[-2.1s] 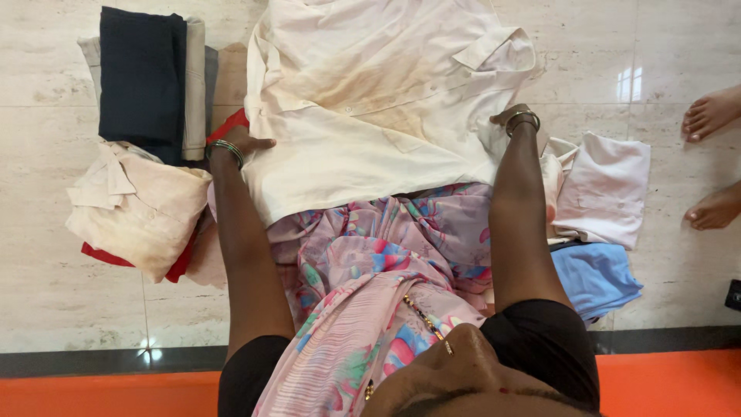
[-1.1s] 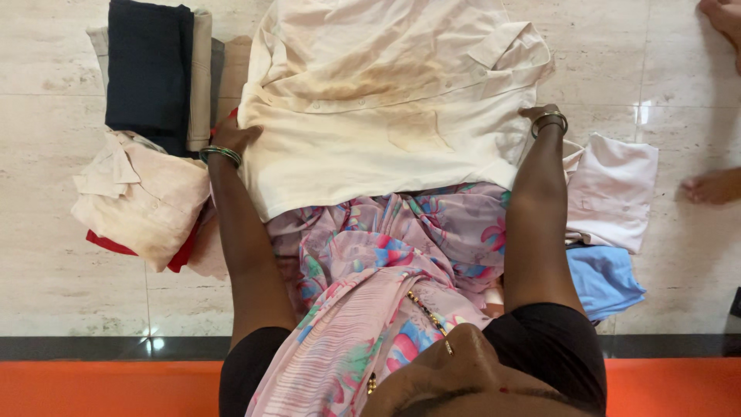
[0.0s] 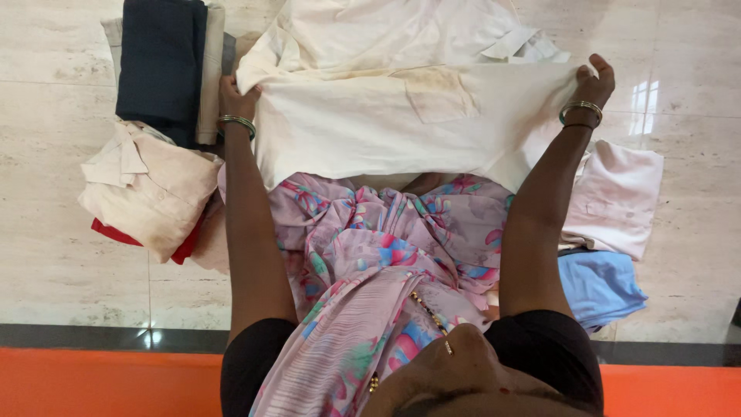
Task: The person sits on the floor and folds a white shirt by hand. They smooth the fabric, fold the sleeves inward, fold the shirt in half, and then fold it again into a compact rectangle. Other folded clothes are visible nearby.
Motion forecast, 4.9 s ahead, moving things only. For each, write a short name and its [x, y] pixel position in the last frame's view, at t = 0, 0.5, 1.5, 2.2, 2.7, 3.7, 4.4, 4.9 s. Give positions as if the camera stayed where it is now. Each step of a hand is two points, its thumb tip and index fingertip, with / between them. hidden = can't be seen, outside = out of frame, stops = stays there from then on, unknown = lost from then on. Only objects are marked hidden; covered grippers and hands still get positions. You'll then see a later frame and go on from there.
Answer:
white long-sleeved collared shirt: [399, 75] [396, 84] [408, 85] [406, 87] [415, 89] [458, 16] [443, 71] [429, 79]
left hand: [260, 87]/[240, 82] [249, 89]/[237, 83] [263, 110]/[261, 102] [252, 96]/[249, 86] [281, 111]/[285, 105] [226, 16]/[222, 12] [292, 131]/[299, 127] [321, 123]/[315, 122]
right hand: [582, 61]/[594, 47] [539, 80]/[550, 75] [559, 74]/[565, 64] [543, 102]/[533, 93] [542, 111]/[540, 103] outside [609, 97]/[613, 93] [497, 83]/[496, 80]

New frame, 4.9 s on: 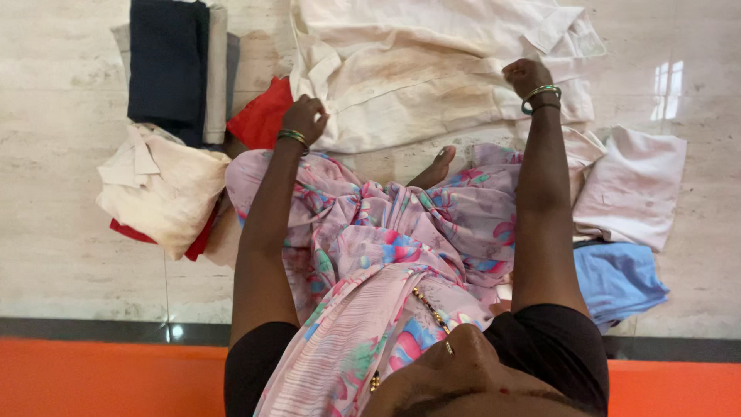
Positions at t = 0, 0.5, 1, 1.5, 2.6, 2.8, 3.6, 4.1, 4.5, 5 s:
white long-sleeved collared shirt: [434, 70] [436, 77] [444, 82] [442, 81] [442, 80] [443, 79] [432, 87] [436, 83] [439, 82] [448, 82]
left hand: [326, 116]/[320, 115] [364, 163]/[363, 142] [389, 165]/[371, 160] [351, 99]/[351, 93] [350, 86]/[353, 79] [337, 79]/[331, 62] [296, 78]/[266, 65] [319, 88]/[292, 76] [331, 84]/[298, 64] [370, 90]/[344, 65]
right hand: [504, 73]/[504, 69] [483, 129]/[489, 127] [484, 141]/[492, 139] [483, 142]/[491, 142] [479, 142]/[490, 143] [479, 143]/[491, 144] [481, 137]/[495, 141] [517, 88]/[536, 61] [540, 75]/[552, 67] [524, 19]/outside

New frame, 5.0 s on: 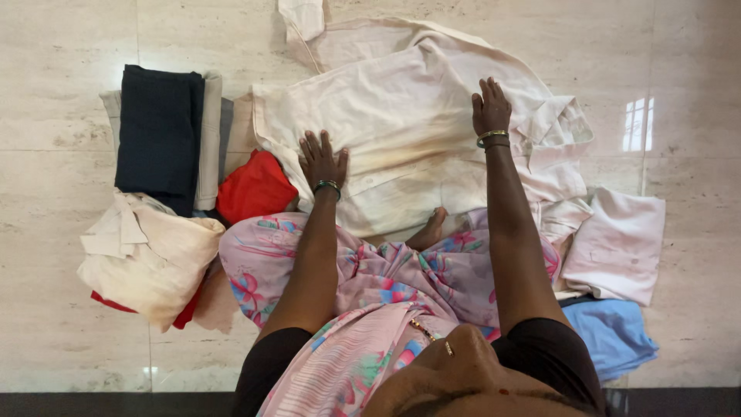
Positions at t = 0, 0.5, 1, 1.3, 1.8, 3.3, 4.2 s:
right hand: [474, 92]/[481, 75] [475, 70]/[497, 47] [498, 13]/[501, 17] [428, 19]/outside outside [522, 75]/[553, 60] [468, 78]/[483, 52]

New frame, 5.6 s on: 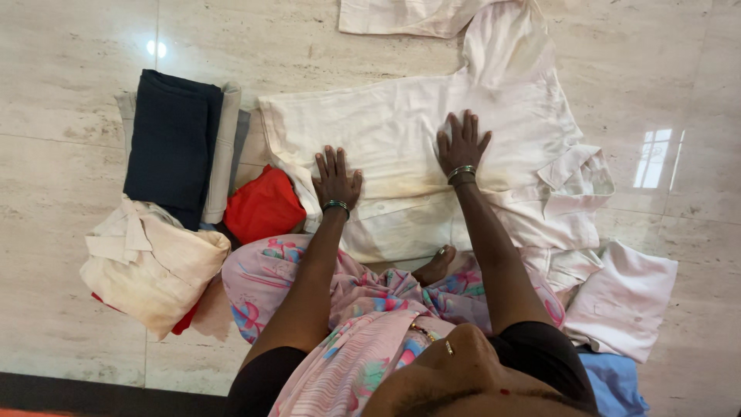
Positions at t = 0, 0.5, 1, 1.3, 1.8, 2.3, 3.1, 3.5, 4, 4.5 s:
right hand: [442, 134]/[453, 115] [460, 101]/[480, 81] [466, 97]/[494, 74] [453, 99]/[472, 74] [540, 99]/[555, 80] [539, 114]/[541, 104] [550, 115]/[545, 114] [546, 122]/[548, 116] stops

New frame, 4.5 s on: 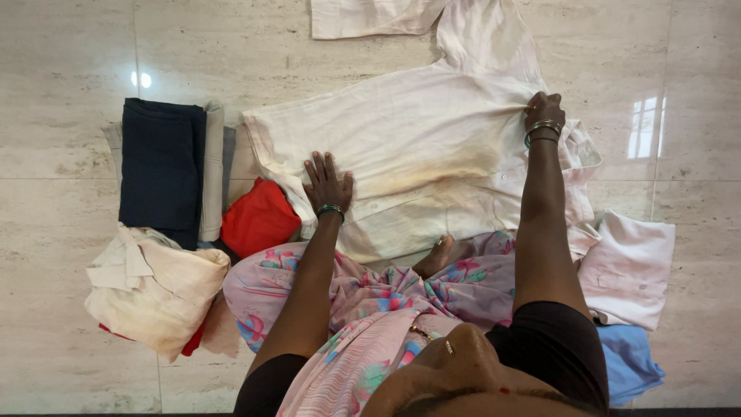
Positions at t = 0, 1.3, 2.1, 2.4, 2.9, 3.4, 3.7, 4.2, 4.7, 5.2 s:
white long-sleeved collared shirt: [424, 160] [421, 165] [415, 162] [414, 162] [434, 176] [448, 181] [438, 182] [429, 171] [433, 170] [434, 163]
left hand: [348, 174]/[326, 153] [350, 177]/[327, 156] [313, 164]/[306, 151] [309, 162]/[304, 156] [325, 197]/[314, 181] [333, 222]/[327, 222] [308, 180]/[305, 182] [323, 181]/[298, 185] [336, 205]/[329, 189] [331, 179]/[331, 166]
right hand: [527, 106]/[532, 103] [526, 102]/[532, 87] [530, 126]/[531, 123] [536, 130]/[538, 124] [560, 135]/[559, 128] [586, 141]/[587, 139] [569, 133]/[573, 132] [509, 113]/[531, 92] [496, 127]/[501, 118] [492, 131]/[494, 126]

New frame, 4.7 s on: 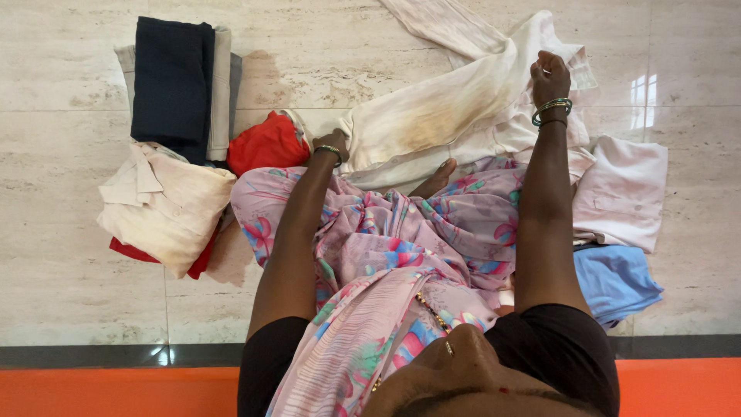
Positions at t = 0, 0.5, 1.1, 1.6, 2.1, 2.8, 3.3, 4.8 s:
white long-sleeved collared shirt: [454, 114] [456, 105] [482, 93] [480, 130] [492, 58] [467, 62] [476, 78] [421, 95]
left hand: [346, 153]/[338, 135] [340, 124]/[339, 108] [427, 100]/[449, 58] [434, 235]/[459, 230] [331, 84]/[334, 80] [333, 94]/[300, 81] [344, 94]/[326, 99] [336, 107]/[359, 116]
right hand: [533, 60]/[540, 49] [527, 66]/[530, 59] [467, 127]/[467, 127] [506, 80]/[519, 63] [497, 113]/[504, 109] [487, 96]/[506, 53] [469, 137]/[467, 136] [436, 157]/[427, 152]

